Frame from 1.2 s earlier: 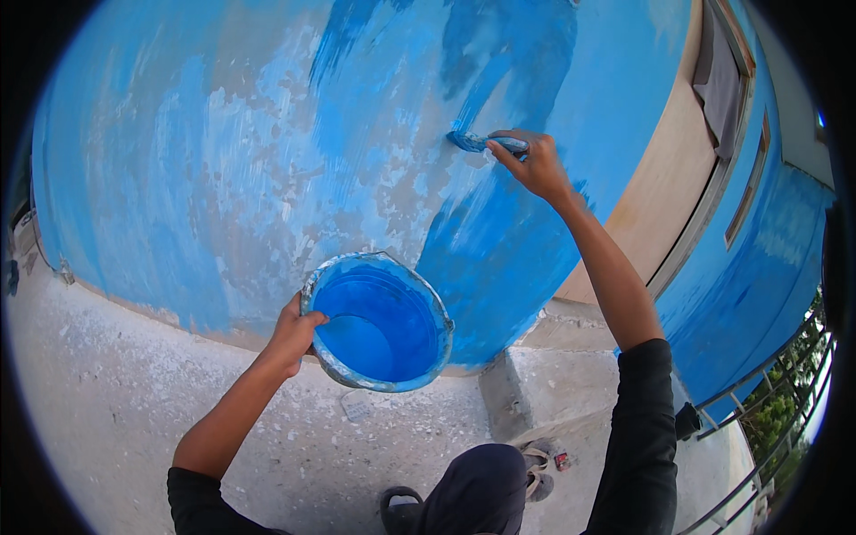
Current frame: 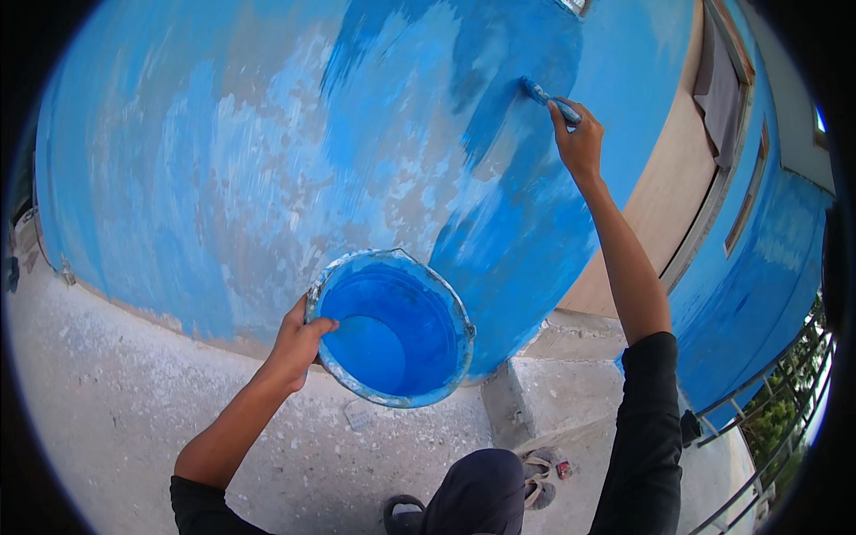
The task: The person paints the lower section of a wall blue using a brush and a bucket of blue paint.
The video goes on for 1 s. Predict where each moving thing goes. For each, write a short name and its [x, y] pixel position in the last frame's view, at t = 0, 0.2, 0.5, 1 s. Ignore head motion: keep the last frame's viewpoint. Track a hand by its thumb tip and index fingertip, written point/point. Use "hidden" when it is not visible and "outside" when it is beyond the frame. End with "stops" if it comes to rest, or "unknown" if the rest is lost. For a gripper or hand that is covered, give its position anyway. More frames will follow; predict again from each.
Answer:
paintbrush: [550, 100] [496, 195] [516, 170] [486, 216]
right hand: [547, 110]/[553, 106] [499, 206]/[502, 195] [520, 174]/[522, 168] [491, 227]/[492, 215]

